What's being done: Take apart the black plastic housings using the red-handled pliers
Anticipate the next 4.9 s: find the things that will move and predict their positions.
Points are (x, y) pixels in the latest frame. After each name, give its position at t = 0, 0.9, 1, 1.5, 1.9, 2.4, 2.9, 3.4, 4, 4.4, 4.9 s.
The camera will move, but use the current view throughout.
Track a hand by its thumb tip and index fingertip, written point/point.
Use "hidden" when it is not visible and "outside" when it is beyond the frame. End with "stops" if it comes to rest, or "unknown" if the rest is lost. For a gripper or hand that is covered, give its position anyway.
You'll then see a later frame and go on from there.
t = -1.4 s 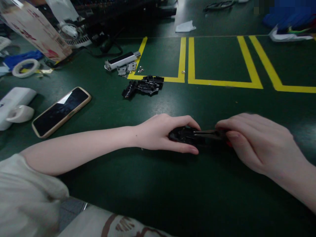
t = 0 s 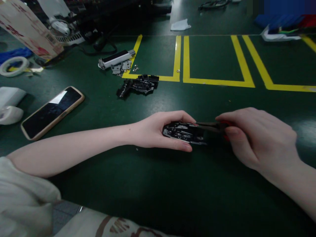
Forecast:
red-handled pliers: (221, 128) (210, 134) (210, 134) (209, 135) (209, 135) (210, 136) (211, 137) (210, 138) (210, 139) (211, 139) (208, 139)
black plastic housing piece: (184, 132) (184, 138) (184, 138) (184, 138) (184, 138) (183, 140) (184, 142) (183, 143) stops
left hand: (190, 152)/(198, 131) (194, 159)/(198, 136) (194, 159)/(198, 137) (194, 159)/(198, 136) (194, 158)/(197, 137) (193, 160)/(196, 140) (192, 162)/(194, 141) (192, 162)/(193, 143) stops
right hand: (226, 126)/(217, 122) (211, 133)/(208, 128) (210, 132)/(208, 128) (209, 133)/(208, 128) (209, 132)/(208, 128) (213, 132)/(209, 129) (213, 132)/(209, 130) (212, 134)/(208, 131) stops

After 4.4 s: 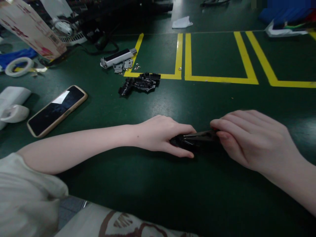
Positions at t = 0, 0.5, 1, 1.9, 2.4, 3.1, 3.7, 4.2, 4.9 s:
red-handled pliers: (214, 136) (211, 137) (213, 136) (209, 141) (209, 138) (210, 138) (208, 138) (208, 136) (227, 126)
black plastic housing piece: (185, 142) (185, 143) (185, 143) (186, 147) (186, 145) (186, 145) (187, 143) (186, 142) (183, 127)
left hand: (194, 159)/(194, 141) (194, 160)/(194, 141) (193, 160)/(193, 141) (194, 163)/(190, 147) (194, 162)/(186, 147) (194, 160)/(191, 145) (195, 158)/(198, 142) (194, 156)/(196, 141) (186, 142)/(187, 111)
right hand: (215, 131)/(210, 127) (214, 131)/(209, 130) (215, 131)/(211, 128) (214, 133)/(209, 133) (217, 131)/(210, 131) (217, 131)/(211, 131) (214, 130)/(208, 130) (215, 130)/(211, 130) (229, 124)/(221, 121)

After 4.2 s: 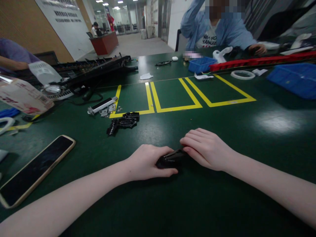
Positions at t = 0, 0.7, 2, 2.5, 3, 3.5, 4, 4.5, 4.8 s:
red-handled pliers: (182, 153) (189, 141) hidden hidden (195, 103) (176, 133) (171, 140) stops
black plastic housing piece: (168, 162) (163, 150) (160, 150) (158, 148) (155, 143) stops
left hand: (177, 173)/(176, 159) (169, 162)/(163, 136) (165, 167)/(171, 130) (167, 168)/(162, 137) (166, 155)/(159, 131) (166, 156)/(157, 131) (164, 154)/(155, 137) (165, 154)/(155, 136) (168, 156)/(155, 136)
right hand: (183, 147)/(183, 147) (189, 140)/(186, 139) unknown

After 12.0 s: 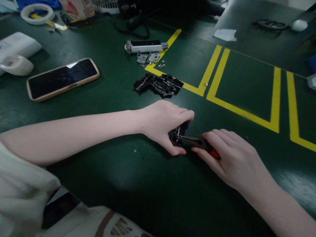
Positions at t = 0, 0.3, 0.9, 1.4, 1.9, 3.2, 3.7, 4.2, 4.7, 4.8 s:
red-handled pliers: (204, 144) (206, 144) (206, 144) (204, 145) (206, 145) (204, 144) (206, 145) (213, 145) (215, 150) (215, 149)
left hand: (184, 151)/(186, 125) (183, 151)/(186, 125) (183, 151)/(186, 124) (182, 152)/(186, 125) (183, 152)/(186, 125) (182, 151)/(187, 126) (182, 151)/(187, 126) (181, 152)/(188, 125) (178, 154)/(208, 124) (177, 158)/(205, 129)
right hand: (194, 148)/(202, 147) (197, 149)/(204, 147) (196, 148)/(203, 145) (194, 149)/(202, 147) (196, 149)/(202, 145) (195, 148)/(202, 146) (198, 149)/(203, 145) (202, 150)/(205, 140) (207, 153)/(208, 140) (207, 154)/(207, 141)

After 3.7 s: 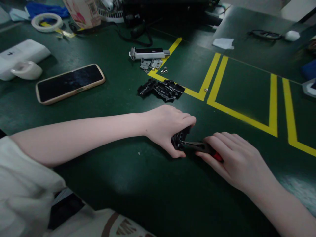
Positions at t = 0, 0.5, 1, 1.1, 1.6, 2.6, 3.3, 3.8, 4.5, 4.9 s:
red-handled pliers: (207, 148) (214, 148) (216, 153) (216, 153) (217, 155) (213, 150) (210, 147) (209, 149) (210, 149) (209, 146)
black plastic housing piece: (180, 138) (180, 137) (181, 138) (180, 140) (175, 144) (174, 142) (176, 137) stops
left hand: (184, 154)/(188, 130) (183, 155)/(190, 129) (180, 157)/(208, 128) (180, 160)/(206, 133) (173, 171)/(194, 128) (180, 151)/(179, 136) (184, 151)/(186, 133) (182, 150)/(187, 136) (181, 149)/(190, 136) (183, 147)/(193, 133)
right hand: (199, 153)/(204, 148) (203, 153)/(206, 143) (208, 156)/(209, 144) (208, 157)/(208, 144) (208, 158)/(210, 146) (205, 153)/(208, 144) (204, 148)/(206, 146) (203, 150)/(206, 148) (204, 150)/(205, 147) (204, 148)/(205, 144)

